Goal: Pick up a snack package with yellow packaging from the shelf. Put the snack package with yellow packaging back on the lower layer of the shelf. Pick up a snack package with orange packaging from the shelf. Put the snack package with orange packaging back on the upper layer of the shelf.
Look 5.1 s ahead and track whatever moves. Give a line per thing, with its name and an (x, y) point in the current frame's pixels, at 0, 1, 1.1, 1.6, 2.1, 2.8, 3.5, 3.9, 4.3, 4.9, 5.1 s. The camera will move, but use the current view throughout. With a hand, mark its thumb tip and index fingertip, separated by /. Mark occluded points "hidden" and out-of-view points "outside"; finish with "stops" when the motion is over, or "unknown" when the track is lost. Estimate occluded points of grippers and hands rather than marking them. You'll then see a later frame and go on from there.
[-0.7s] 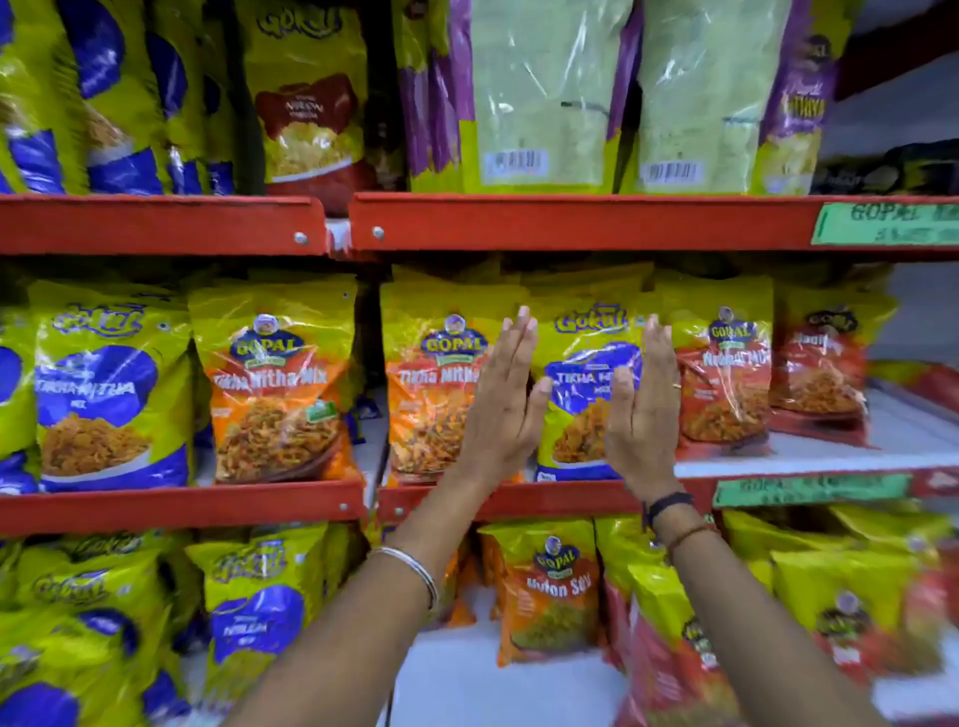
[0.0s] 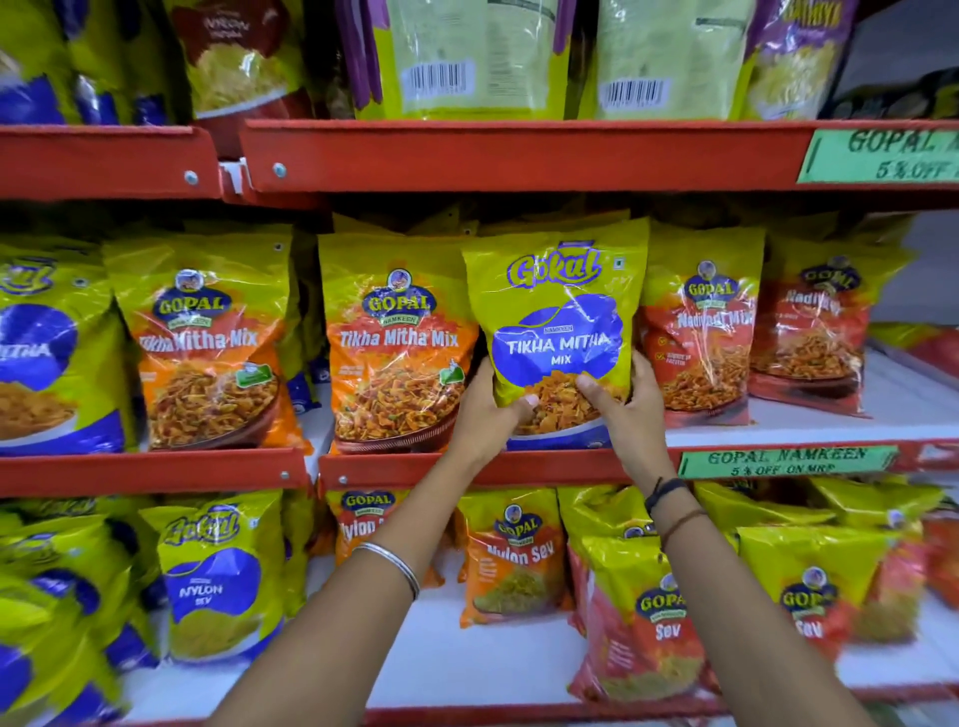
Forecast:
yellow and blue Gokul Tikha Mitha Mix packet: (557, 337) (417, 596) (415, 597) (415, 587) (416, 600) stops
orange Gopal Tikha Mitha Mix packet: (205, 342) (205, 342) (205, 342) (205, 342) (205, 342) (165, 329) (208, 492) (235, 487) (434, 367) (574, 344) (562, 344)
left hand: (539, 396)/(516, 349) (384, 661)/(364, 607) (379, 660)/(362, 608) (362, 611)/(351, 577) (145, 362)/(133, 348) (93, 389)/(110, 368) (149, 549)/(130, 534) (166, 549)/(161, 523) (375, 445)/(345, 402) (544, 382)/(501, 358) (534, 388)/(500, 363)
right hand: (578, 375)/(606, 348) (423, 653)/(464, 603) (419, 649)/(458, 603) (424, 599)/(458, 577) (241, 381)/(289, 348) (161, 409)/(233, 357) (190, 579)/(269, 508) (220, 579)/(296, 507) (438, 467)/(483, 398) (591, 407)/(614, 367) (583, 391)/(617, 362)

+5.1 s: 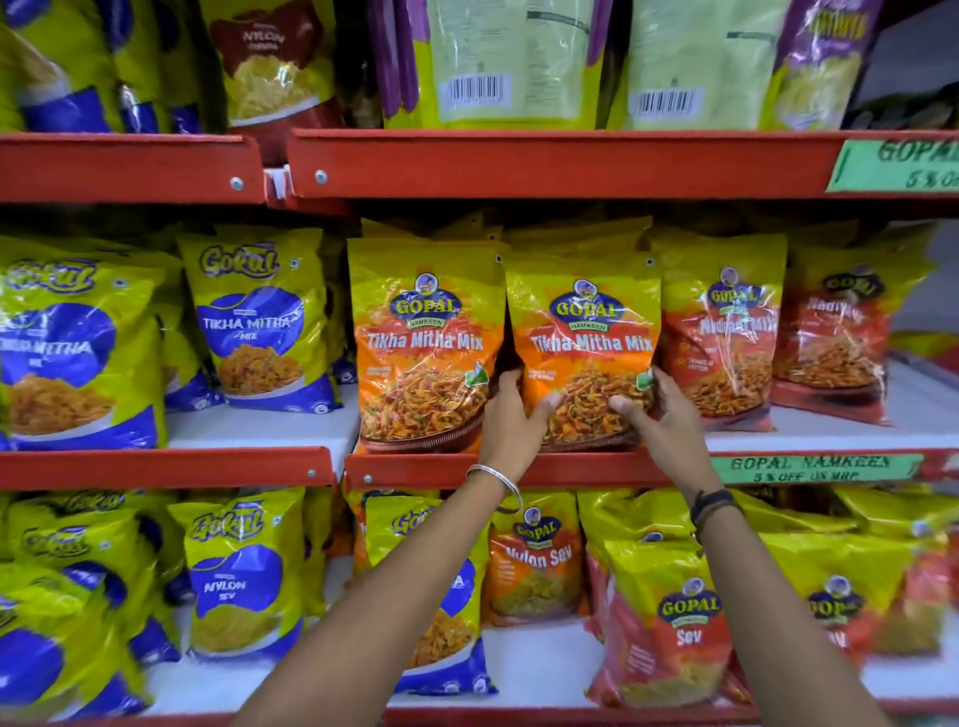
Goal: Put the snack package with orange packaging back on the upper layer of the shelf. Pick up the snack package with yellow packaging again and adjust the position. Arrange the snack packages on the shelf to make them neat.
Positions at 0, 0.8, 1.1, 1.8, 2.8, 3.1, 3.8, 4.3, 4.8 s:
yellow and blue Gokul Tikha Mitha Mix packet: (435, 597) (431, 586) (428, 601) (299, 498) (239, 343) (257, 348) (259, 352) (245, 347) (238, 349)
left hand: (558, 392)/(523, 367) (407, 644)/(381, 598) (391, 668)/(381, 625) (207, 570)/(216, 525) (187, 408)/(165, 380) (213, 386)/(202, 359) (168, 285)/(163, 298) (229, 372)/(223, 322) (371, 375)/(364, 321)
right hand: (607, 395)/(639, 367) (442, 621)/(452, 587) (443, 656)/(461, 614) (291, 551)/(329, 518) (241, 388)/(275, 356) (268, 371)/(278, 359) (313, 277)/(316, 303) (252, 360)/(279, 317) (414, 366)/(434, 321)

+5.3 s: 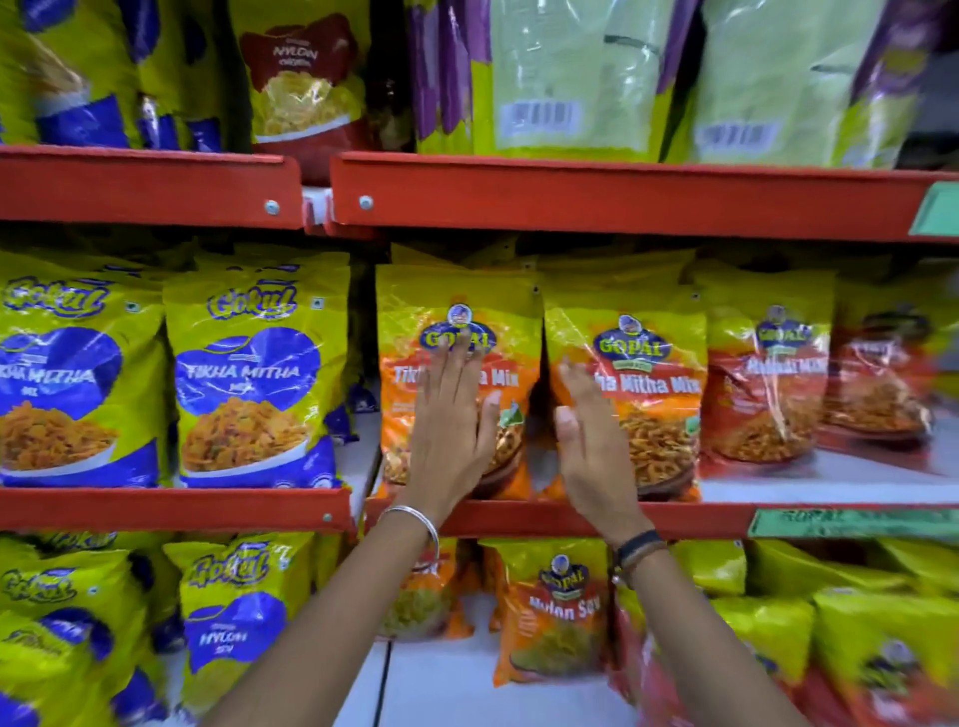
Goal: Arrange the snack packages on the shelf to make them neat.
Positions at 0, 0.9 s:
left hand: (492, 391)/(480, 344) (557, 301)/(543, 303)
right hand: (559, 402)/(557, 359) (730, 331)/(721, 339)

